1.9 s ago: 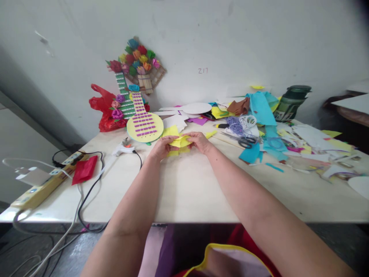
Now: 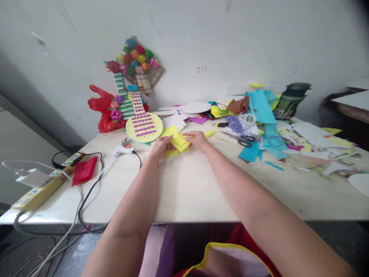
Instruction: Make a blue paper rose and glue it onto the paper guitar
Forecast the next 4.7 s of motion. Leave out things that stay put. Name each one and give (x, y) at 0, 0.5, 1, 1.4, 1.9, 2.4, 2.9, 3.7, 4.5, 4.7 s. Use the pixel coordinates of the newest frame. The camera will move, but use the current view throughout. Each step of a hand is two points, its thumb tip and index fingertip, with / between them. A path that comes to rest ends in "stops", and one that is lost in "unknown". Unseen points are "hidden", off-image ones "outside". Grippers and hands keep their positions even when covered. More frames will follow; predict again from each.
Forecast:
left hand: (174, 136)/(174, 141) (173, 137)/(172, 140) (177, 140)/(175, 141) (177, 140)/(175, 142) (176, 140)/(174, 143) (179, 145)/(175, 147) (181, 144)/(179, 146) stops
right hand: (183, 139)/(181, 134) (183, 138)/(180, 133) (183, 133)/(181, 135) (182, 136)/(185, 141) (185, 132)/(184, 139) (181, 142)/(183, 143) (182, 140)/(184, 141) (181, 138)/(182, 138) (183, 139)/(185, 138) (184, 137)/(188, 136)

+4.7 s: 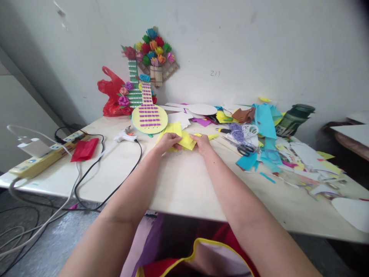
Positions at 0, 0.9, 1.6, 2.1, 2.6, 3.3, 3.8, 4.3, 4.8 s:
left hand: (184, 139)/(181, 142) (183, 138)/(179, 142) (185, 143)/(179, 145) (183, 133)/(180, 137) (180, 131)/(174, 137) (180, 137)/(177, 138) (181, 140)/(179, 140) (180, 140)/(181, 139) (177, 138)/(179, 135)
right hand: (188, 135)/(191, 135) (188, 135)/(191, 135) (185, 136)/(186, 137) (184, 135)/(184, 135) (183, 139)/(182, 138) (183, 141)/(184, 141) (184, 140)/(184, 140) (185, 139)/(184, 137) (187, 139)/(185, 136)

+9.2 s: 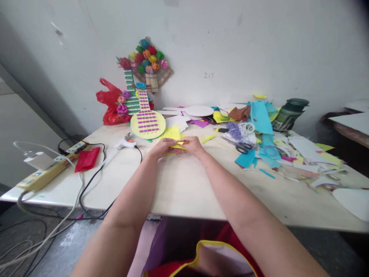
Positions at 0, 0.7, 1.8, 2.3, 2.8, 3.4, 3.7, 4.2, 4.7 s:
right hand: (181, 145)/(177, 142) (189, 137)/(185, 138) (180, 143)/(182, 145) (179, 143)/(183, 145) (185, 133)/(181, 141) (179, 140)/(181, 144) (179, 140)/(182, 143) (179, 144)/(183, 147) (179, 142)/(183, 144)

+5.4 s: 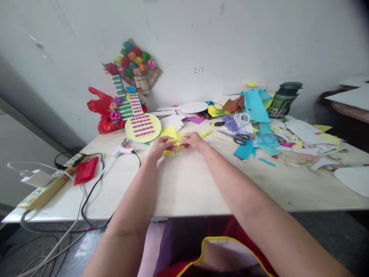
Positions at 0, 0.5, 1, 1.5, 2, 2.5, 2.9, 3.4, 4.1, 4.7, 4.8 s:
left hand: (176, 142)/(175, 141) (173, 142)/(175, 138) (172, 142)/(174, 138) (171, 141)/(174, 139) (170, 145)/(174, 140) (172, 141)/(172, 145) (175, 143)/(169, 148) (175, 144)/(169, 148) (175, 142)/(169, 146) stops
right hand: (177, 142)/(179, 141) (180, 140)/(179, 137) (182, 140)/(180, 137) (180, 138)/(181, 139) (179, 140)/(180, 137) (177, 143)/(177, 140) (181, 134)/(179, 138) (180, 138)/(183, 141) (183, 133)/(183, 138) (183, 139)/(180, 138) (183, 139)/(180, 137)

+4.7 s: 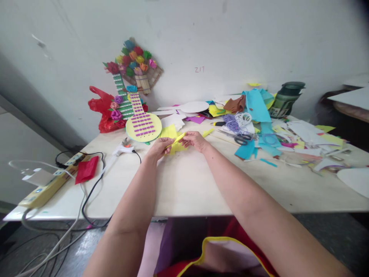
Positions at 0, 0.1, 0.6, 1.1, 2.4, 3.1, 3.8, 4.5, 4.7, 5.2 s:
left hand: (175, 140)/(171, 145) (175, 140)/(171, 145) (176, 141)/(171, 145) (178, 138)/(176, 142) (180, 138)/(178, 142) (180, 141)/(177, 146) (179, 141)/(175, 147) (181, 140)/(177, 145) (180, 141)/(176, 146) (173, 133)/(178, 140)
right hand: (183, 139)/(181, 138) (183, 138)/(181, 136) (185, 134)/(183, 134) (178, 135)/(179, 136) (187, 129)/(186, 132) (184, 132)/(185, 136) (188, 130)/(189, 134) (178, 135)/(180, 139) (178, 136)/(180, 140) (184, 133)/(185, 136)

